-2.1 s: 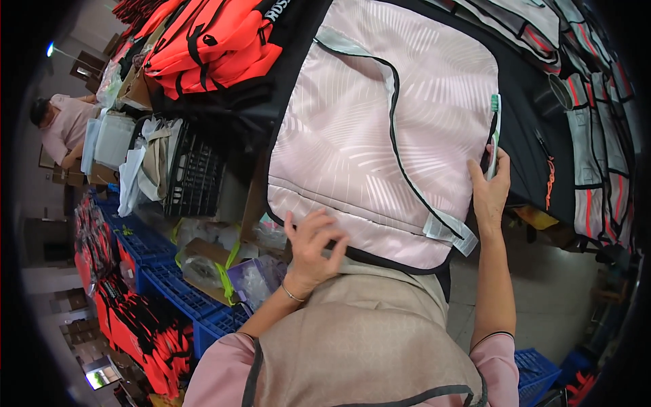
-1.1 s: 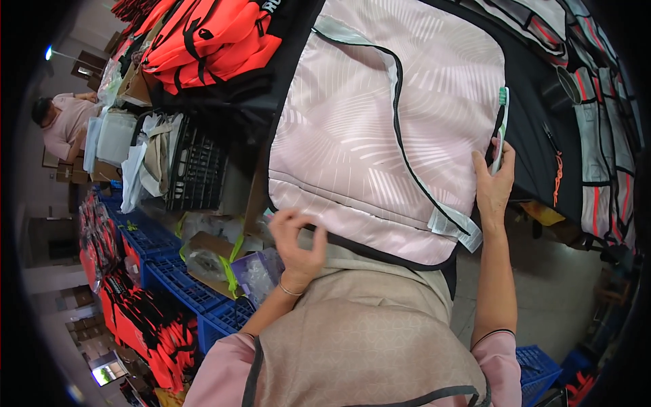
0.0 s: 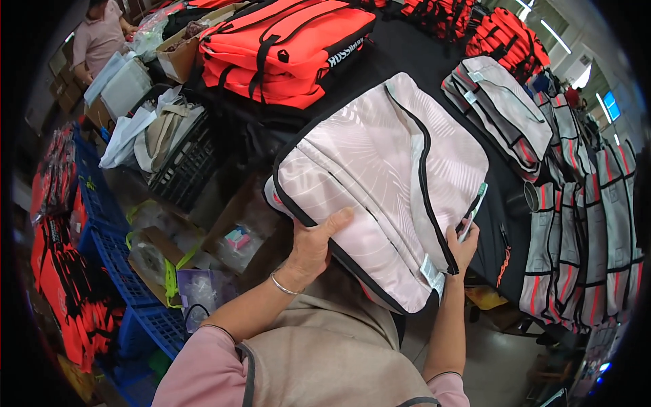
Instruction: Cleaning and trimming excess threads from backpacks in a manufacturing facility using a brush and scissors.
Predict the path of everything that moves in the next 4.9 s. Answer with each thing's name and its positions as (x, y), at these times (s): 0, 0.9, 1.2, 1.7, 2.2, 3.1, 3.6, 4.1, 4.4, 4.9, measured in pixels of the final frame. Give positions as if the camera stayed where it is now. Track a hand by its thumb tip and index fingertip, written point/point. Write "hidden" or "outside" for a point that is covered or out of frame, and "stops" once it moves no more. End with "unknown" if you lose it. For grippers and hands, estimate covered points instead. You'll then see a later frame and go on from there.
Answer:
backpack, neon orange with pale pink lining: (381, 193) (403, 124) (410, 152) (411, 153) (414, 160) (398, 176) (387, 199) (383, 201) stops
green and white toothbrush: (472, 214) (511, 247) (506, 255) (486, 200) (487, 222) (465, 164) (450, 175) (366, 148) (364, 132) (355, 161)
left hand: (349, 213)/(335, 186) (393, 220)/(415, 209) (377, 272)/(396, 248) (322, 179)/(320, 163) (332, 162)/(338, 146) (406, 174)/(410, 167) (346, 143)/(343, 136) (340, 125)/(345, 113) (340, 126)/(344, 118) (338, 127)/(343, 118)
right hand: (451, 226)/(462, 222) (492, 253)/(497, 251) (489, 262)/(492, 259) (468, 218)/(470, 214) (462, 242)/(470, 233) (464, 189)/(470, 192) (453, 196)/(442, 195) (375, 182)/(376, 154) (368, 167)/(370, 142) (370, 194)/(369, 168)

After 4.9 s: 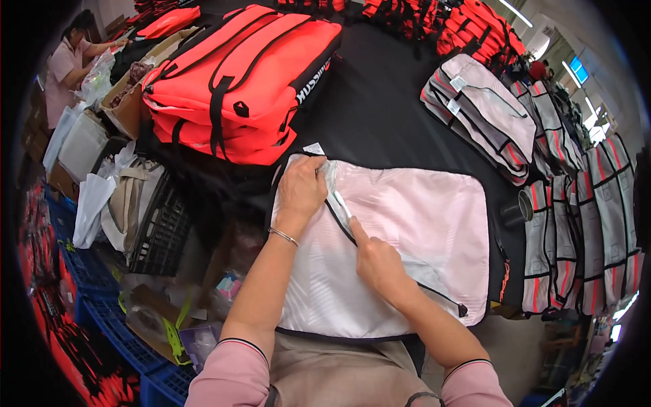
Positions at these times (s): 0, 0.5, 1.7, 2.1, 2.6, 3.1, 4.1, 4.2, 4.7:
backpack, neon orange with pale pink lining: (382, 248) (377, 256) (380, 258) (379, 260) (373, 257) (370, 255) (400, 249) (405, 251) (395, 254)
green and white toothbrush: (345, 209) (375, 245) (406, 268) (415, 270) (436, 282) (440, 295) (440, 317) (440, 314) (432, 289)
left hand: (320, 171)/(323, 160) (310, 194)/(316, 190) (299, 231)/(304, 237) (294, 229)/(301, 235) (290, 227)/(296, 234) (294, 224)/(301, 229) (401, 303)/(414, 302) (404, 314)/(422, 309) (392, 328)/(416, 321)
right hand: (366, 242)/(361, 214) (410, 267)/(386, 245) (443, 288)/(416, 267) (451, 292)/(427, 271) (464, 303)/(445, 280) (464, 322)/(452, 296) (454, 350)/(450, 321) (453, 349)/(450, 319) (439, 328)/(443, 296)

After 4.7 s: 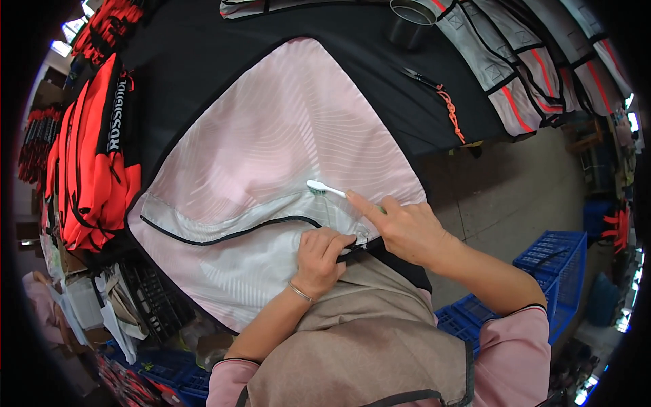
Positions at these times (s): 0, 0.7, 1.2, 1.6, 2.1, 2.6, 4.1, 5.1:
backpack, neon orange with pale pink lining: (277, 183) (264, 177) (239, 140) (237, 146) (228, 157) (239, 167) (252, 158) (178, 128)
green and white toothbrush: (338, 192) (407, 211) (426, 16) (429, 21) (382, 5) (274, 124) (367, 139) (457, 60)
left hand: (337, 255)/(351, 236) (330, 240)/(338, 235) (319, 151)/(327, 141) (330, 160)/(334, 132) (327, 165)/(309, 133) (282, 187)/(284, 176) (351, 181)/(364, 164) (212, 28)/(191, 19)
right hand: (388, 228)/(354, 194) (455, 236)/(430, 202) (444, 29)/(436, 22) (449, 34)/(444, 34) (420, 26)/(407, 12) (310, 113)/(293, 112) (428, 176)/(428, 166) (470, 82)/(468, 67)

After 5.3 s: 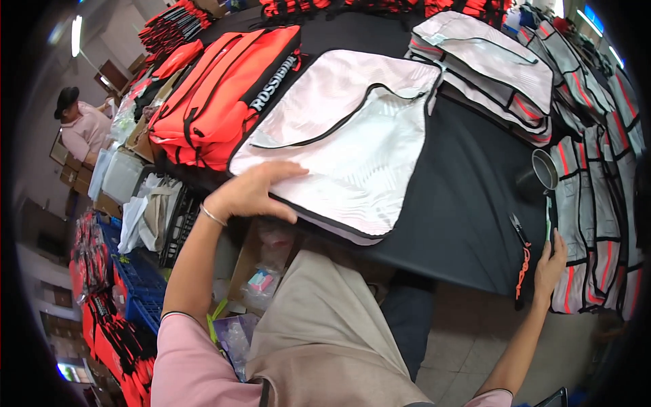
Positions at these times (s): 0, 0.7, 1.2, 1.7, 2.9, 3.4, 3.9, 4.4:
backpack, neon orange with pale pink lining: (341, 142) (371, 166) (396, 240) (371, 163) (384, 190) (296, 192) (275, 279) (264, 283)
left hand: (297, 201)/(308, 165) (314, 49)/(320, 46) (372, 370)/(376, 359) (229, 80)/(245, 70) (278, 194)/(290, 181) (337, 323)/(349, 316) (287, 315)/(293, 309) (298, 354)/(283, 321)
right hand: (549, 241)/(555, 228) (371, 244)/(368, 229) (328, 197)/(331, 191) (246, 202)/(249, 196) (238, 224)/(242, 218) (225, 251)/(229, 244) (231, 276)/(235, 270) (283, 311)/(289, 307)

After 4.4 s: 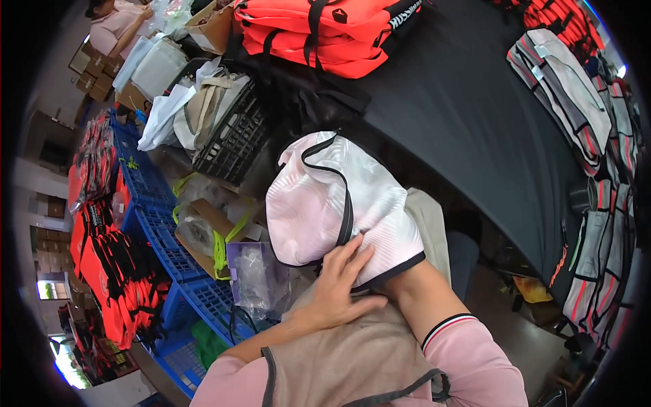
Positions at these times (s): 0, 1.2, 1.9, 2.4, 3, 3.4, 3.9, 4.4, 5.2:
backpack, neon orange with pale pink lining: (341, 209) (329, 194) (320, 241) (321, 236) (300, 290) (301, 268) (320, 258) (321, 265) (346, 213)
left hand: (381, 297)/(379, 256) (264, 179)/(276, 198) (257, 178)/(257, 178) (352, 208)/(355, 178) (227, 210)/(224, 201) (216, 187)/(215, 179) (236, 179)/(237, 175) (308, 174)/(305, 166) (226, 229)/(242, 213)
right hand: (336, 246)/(342, 242) (345, 205)/(348, 213) (376, 325)/(380, 319) (348, 310)/(350, 304) (395, 368)/(401, 364) (400, 325)/(405, 321) (432, 347)/(428, 340) (427, 349)/(425, 340) (475, 300)/(476, 294)

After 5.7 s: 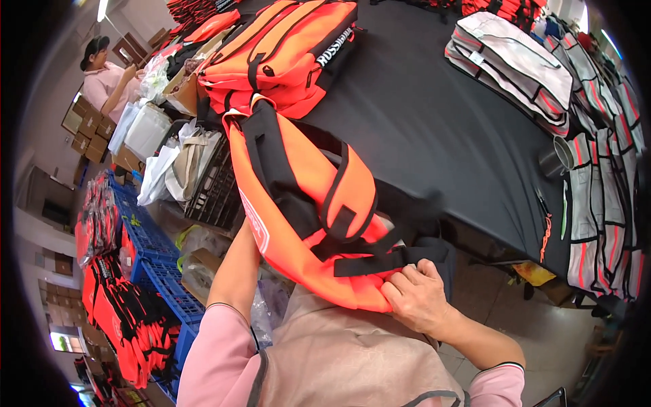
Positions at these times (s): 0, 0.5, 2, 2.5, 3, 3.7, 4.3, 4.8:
backpack, neon orange with pale pink lining: (310, 214) (303, 211) (335, 201) (349, 209) (361, 213) (350, 233) (389, 239) (395, 242)
left hand: (255, 165)/(268, 169) (233, 165)/(234, 183) (370, 241)/(378, 223) (371, 279)/(396, 267) (391, 283)/(408, 276) (389, 311)/(405, 306) (386, 189)/(383, 174) (444, 244)/(458, 230)
right hand: (396, 301)/(394, 291) (393, 283)/(395, 271) (387, 162)/(411, 177) (397, 135)/(407, 163) (415, 245)/(430, 233) (412, 284)/(414, 278) (452, 301)/(474, 314) (455, 299)/(474, 303)

